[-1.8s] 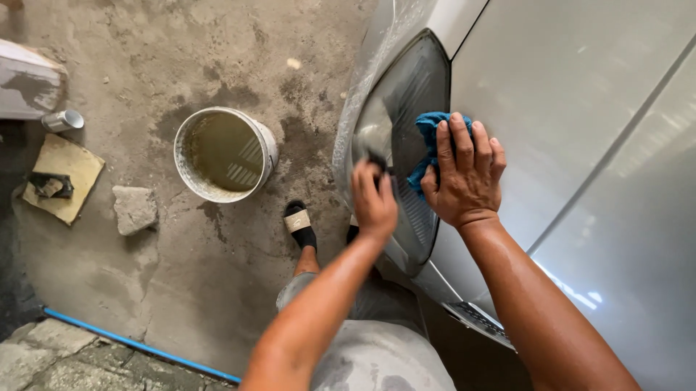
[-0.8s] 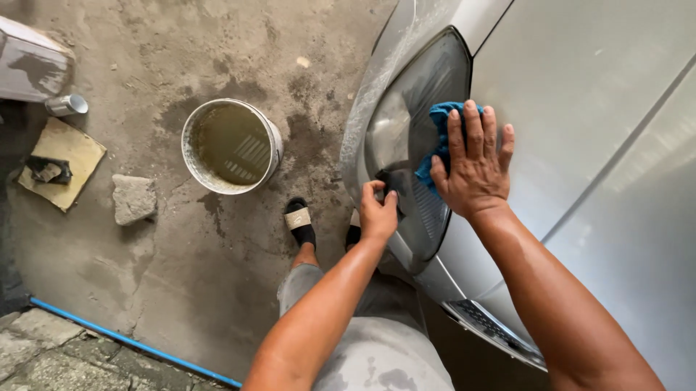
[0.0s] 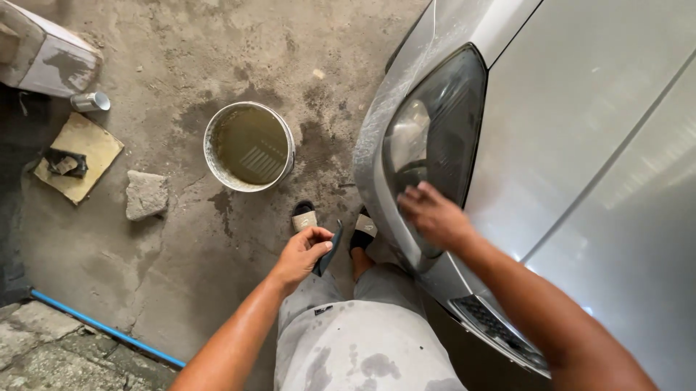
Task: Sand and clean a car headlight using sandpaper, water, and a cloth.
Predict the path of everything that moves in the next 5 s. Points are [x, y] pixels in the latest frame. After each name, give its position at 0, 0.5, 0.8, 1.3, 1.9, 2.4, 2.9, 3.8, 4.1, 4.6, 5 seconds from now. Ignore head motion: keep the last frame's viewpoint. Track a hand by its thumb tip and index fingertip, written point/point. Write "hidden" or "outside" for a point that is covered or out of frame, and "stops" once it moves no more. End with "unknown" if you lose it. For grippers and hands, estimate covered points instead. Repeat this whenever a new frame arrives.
blue cloth: [414, 161] [416, 201] [414, 245] [400, 299] [390, 309] [390, 320] [394, 320] [353, 234] [360, 226] [406, 123] [438, 99]
dark folded sandpaper: [328, 249] [343, 243] [348, 241] [359, 277] [362, 281] [362, 295] [367, 283] [457, 226] [456, 143] [444, 151] [448, 131]
left hand: [329, 245]/[331, 239] [341, 239]/[344, 233] [341, 235]/[348, 228] [349, 280]/[364, 260] [356, 279]/[371, 263] [358, 297]/[373, 272] [368, 300]/[381, 271] [342, 241]/[343, 232] [352, 234]/[352, 228] [403, 138]/[402, 112] [427, 114]/[428, 99]
right hand: [422, 224]/[406, 214] [429, 221]/[406, 202] [427, 238]/[424, 225] [382, 292]/[391, 258] [380, 298]/[378, 284] [377, 307]/[381, 283] [391, 294]/[389, 287] [466, 214]/[475, 212] [451, 140]/[461, 135] [435, 173]/[440, 153] [455, 119]/[463, 100]

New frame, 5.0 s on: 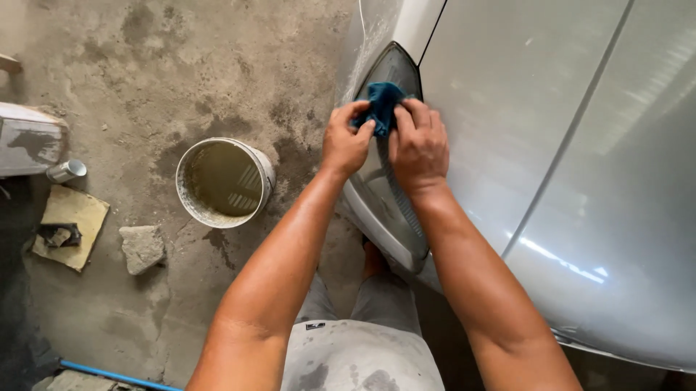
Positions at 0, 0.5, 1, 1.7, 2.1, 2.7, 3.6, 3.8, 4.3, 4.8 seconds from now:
blue cloth: [380, 106] [362, 155] [369, 148] [365, 168] [365, 179] [369, 151] [366, 110] [361, 187] [364, 180] [362, 178]
dark folded sandpaper: [392, 141] [390, 113] [403, 150] [389, 84] [383, 180] [401, 196] [395, 173] [381, 95] hidden hidden
left hand: [372, 124]/[370, 108] [366, 165]/[355, 162] [376, 160]/[364, 137] [370, 177]/[357, 156] [365, 183]/[358, 165] [372, 163]/[362, 138] [367, 125]/[361, 100] [364, 193]/[352, 173] [367, 190]/[354, 168] [365, 189]/[355, 167]
right hand: [395, 128]/[397, 108] [391, 128]/[395, 103] [400, 164]/[408, 137] [388, 107]/[390, 75] [391, 203]/[380, 183] [405, 217]/[399, 198] [404, 195]/[395, 172] [391, 111]/[383, 86] [393, 165]/[376, 144] [392, 205]/[375, 184]

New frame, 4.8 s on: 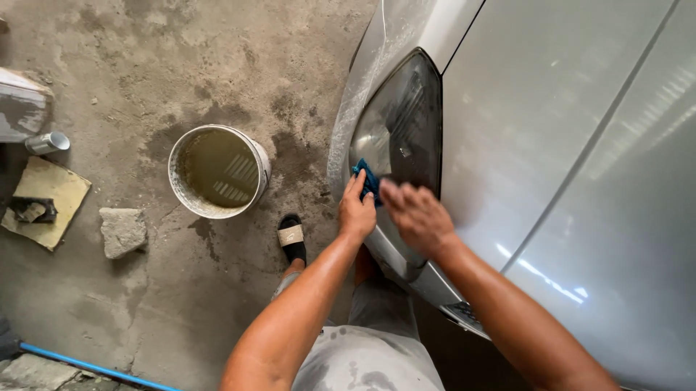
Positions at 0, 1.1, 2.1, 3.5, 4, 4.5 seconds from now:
blue cloth: [368, 180] [369, 184] [370, 161] [417, 80] [417, 100] [360, 173]
dark folded sandpaper: hidden [407, 161] [417, 102] [414, 192] [402, 242] [403, 216]
left hand: [370, 192]/[361, 168] [369, 195]/[360, 171] [370, 174]/[365, 146] [410, 105]/[419, 73] [407, 126]/[435, 105] [364, 186]/[357, 162]
right hand: [399, 212]/[384, 189] [409, 192]/[407, 167] [416, 127]/[422, 98] [413, 216]/[411, 192] [405, 273]/[401, 246] [402, 156]/[395, 134]

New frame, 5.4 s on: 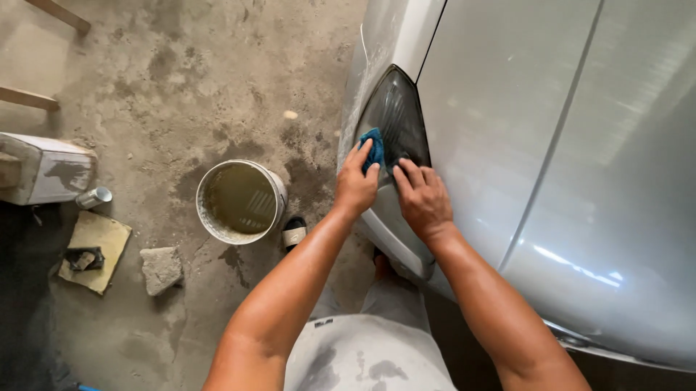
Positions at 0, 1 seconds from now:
blue cloth: [372, 149] [391, 173]
dark folded sandpaper: [398, 166] [418, 191]
left hand: [375, 164]/[368, 138] [382, 199]/[390, 165]
right hand: [403, 185]/[397, 168] [414, 208]/[419, 184]

